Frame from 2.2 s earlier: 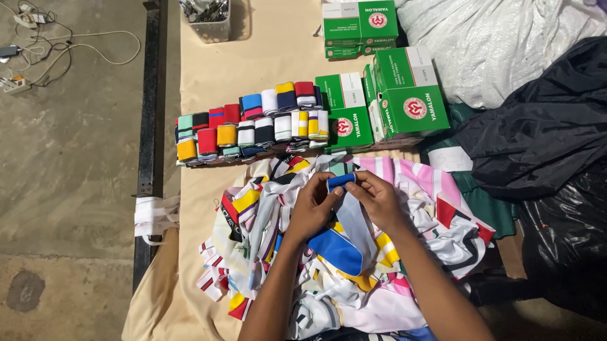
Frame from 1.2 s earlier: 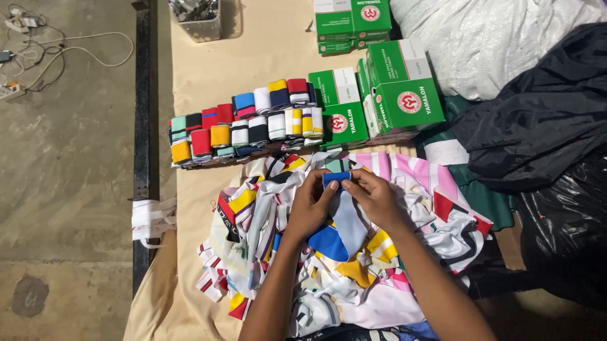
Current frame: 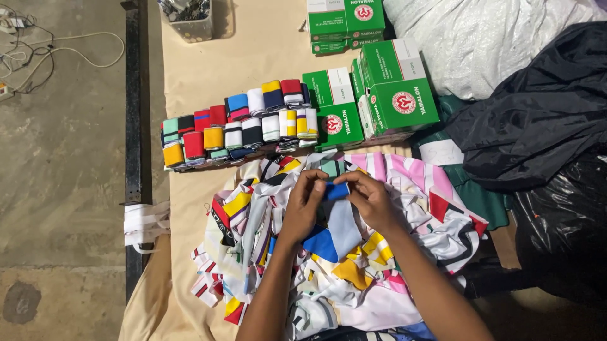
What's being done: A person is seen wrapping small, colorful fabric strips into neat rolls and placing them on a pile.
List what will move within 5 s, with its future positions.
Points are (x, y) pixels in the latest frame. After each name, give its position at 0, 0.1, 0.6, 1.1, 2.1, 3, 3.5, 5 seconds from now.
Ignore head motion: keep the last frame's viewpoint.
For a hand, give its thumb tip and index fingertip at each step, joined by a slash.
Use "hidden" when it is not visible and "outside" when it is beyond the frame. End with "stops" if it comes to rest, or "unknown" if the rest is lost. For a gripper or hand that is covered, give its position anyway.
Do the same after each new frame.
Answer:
blue and pale-blue fabric strip: (338, 210) (336, 209) (334, 207) (334, 205) (334, 199) (331, 197) (333, 195) (324, 184)
left hand: (321, 179)/(326, 173) (331, 186)/(327, 173) (332, 185)/(329, 178) (329, 185)/(327, 178) (329, 185)/(330, 181) (327, 184)/(327, 181) (326, 191)/(325, 176) (319, 182)/(323, 176)
right hand: (347, 193)/(336, 180) (351, 195)/(336, 180) (341, 187)/(336, 178) (342, 188)/(336, 180) (341, 184)/(335, 171) (341, 187)/(334, 183) (344, 189)/(336, 178) (334, 196)/(334, 160)

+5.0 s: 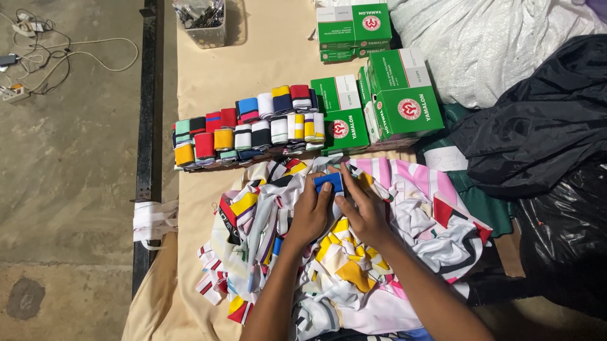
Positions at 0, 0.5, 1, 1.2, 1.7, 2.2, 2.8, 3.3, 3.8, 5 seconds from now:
blue and pale-blue fabric strip: (329, 187) (336, 186) (357, 188) (360, 192) (349, 186) (338, 192) (339, 187) (339, 193) (337, 189) (337, 187)
left hand: (324, 184)/(328, 178) (337, 192)/(333, 177) (348, 210)/(349, 203) (347, 223)/(351, 203) (327, 184)/(331, 185) (337, 193)/(333, 182) (334, 193)/(332, 181) (321, 186)/(328, 177) (330, 189)/(328, 173) (329, 190)/(329, 176)
right hand: (338, 198)/(339, 163) (347, 191)/(343, 183) (373, 175)/(376, 165) (374, 175)/(379, 164) (371, 184)/(362, 172) (344, 193)/(342, 176) (348, 188)/(344, 178) (349, 193)/(345, 182) (345, 193)/(340, 179) (347, 189)/(342, 171)

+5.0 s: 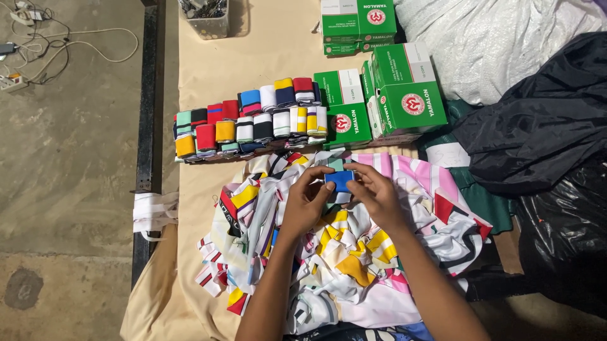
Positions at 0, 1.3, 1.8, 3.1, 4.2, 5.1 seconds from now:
blue and pale-blue fabric strip: (340, 182) (335, 184) (337, 182) (345, 182) (233, 112) (235, 106)
left hand: (331, 185)/(332, 170) (335, 189)/(332, 171) (339, 187)/(337, 177) (341, 196)/(343, 179) (340, 198)/(342, 202) (354, 211)/(361, 193)
right hand: (350, 184)/(345, 166) (351, 190)/(342, 179) (345, 184)/(343, 170) (352, 177)/(347, 168) (229, 103)/(228, 102) (435, 233)/(411, 210)

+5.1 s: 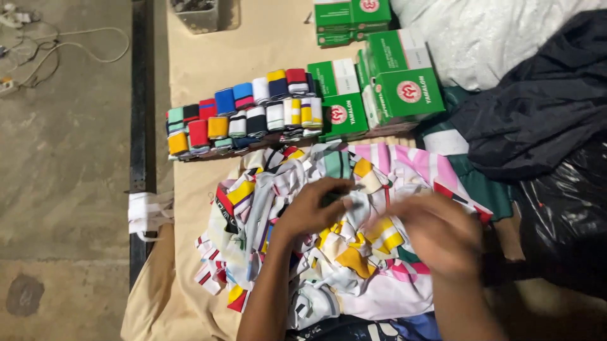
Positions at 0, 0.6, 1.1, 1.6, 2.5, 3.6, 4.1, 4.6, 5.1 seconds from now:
mint striped and pale-grey fabric strip: (358, 210) (361, 184) (379, 211) (324, 194) (342, 183) (340, 188) (334, 181) (334, 183) (333, 186)
left hand: (347, 205)/(354, 187) (343, 195)/(336, 173) (323, 194)/(333, 185) (313, 174)/(322, 163) (330, 181)/(328, 167) (323, 182)/(332, 174) (330, 183)/(320, 161) (329, 182)/(328, 170) (331, 182)/(331, 179)
right hand: (429, 225)/(404, 202) (369, 154)/(364, 154) (435, 232)/(427, 234) (351, 197)/(345, 197) (343, 176)/(338, 171) (355, 171)/(344, 165) (345, 172)/(338, 159) (342, 175)/(338, 168) (347, 175)/(341, 182)

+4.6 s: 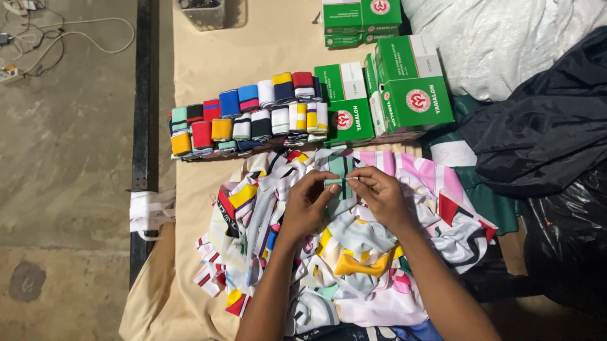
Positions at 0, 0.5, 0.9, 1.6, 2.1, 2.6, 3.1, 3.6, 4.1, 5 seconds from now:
left hand: (337, 187)/(337, 175) (339, 187)/(340, 185) (340, 187)/(343, 184) (343, 196)/(342, 188) (332, 193)/(336, 185) (335, 198)/(339, 191) (337, 190)/(337, 184) (333, 194)/(335, 182) (337, 199)/(340, 189) (327, 185)/(337, 178)
right hand: (351, 181)/(347, 173) (355, 181)/(349, 187) (353, 184)/(349, 184) (350, 188)/(345, 180) (355, 188)/(348, 179) (357, 192)/(348, 187) (348, 193)/(347, 182) (350, 190)/(348, 181) (360, 191)/(347, 180) (356, 194)/(350, 188)

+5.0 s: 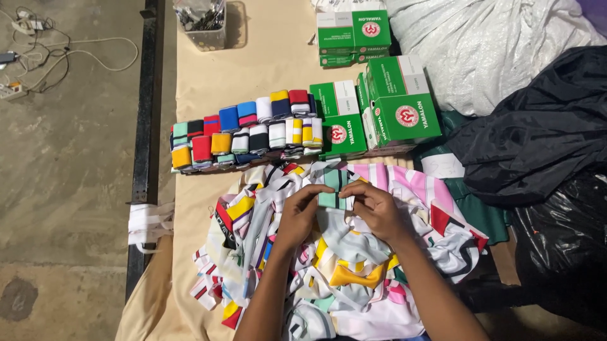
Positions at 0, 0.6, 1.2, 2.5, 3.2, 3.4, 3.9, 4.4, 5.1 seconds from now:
mint striped and pale-grey fabric strip: (334, 203) (333, 195) (323, 191) (337, 202) (336, 199) (333, 197) (339, 201) (339, 188) (338, 196)
left hand: (320, 193)/(330, 187) (328, 192)/(320, 170) (320, 182)/(327, 175) (319, 199)/(323, 190) (336, 203)/(336, 195) (332, 200)/(332, 192) (316, 191)/(331, 188) (336, 195)/(331, 175) (334, 193)/(333, 189)
right hand: (348, 202)/(342, 196) (345, 192)/(341, 183) (333, 201)/(333, 169) (353, 195)/(346, 190) (343, 199)/(345, 179) (342, 202)/(340, 190) (352, 197)/(344, 190) (344, 198)/(343, 185) (348, 191)/(343, 188)

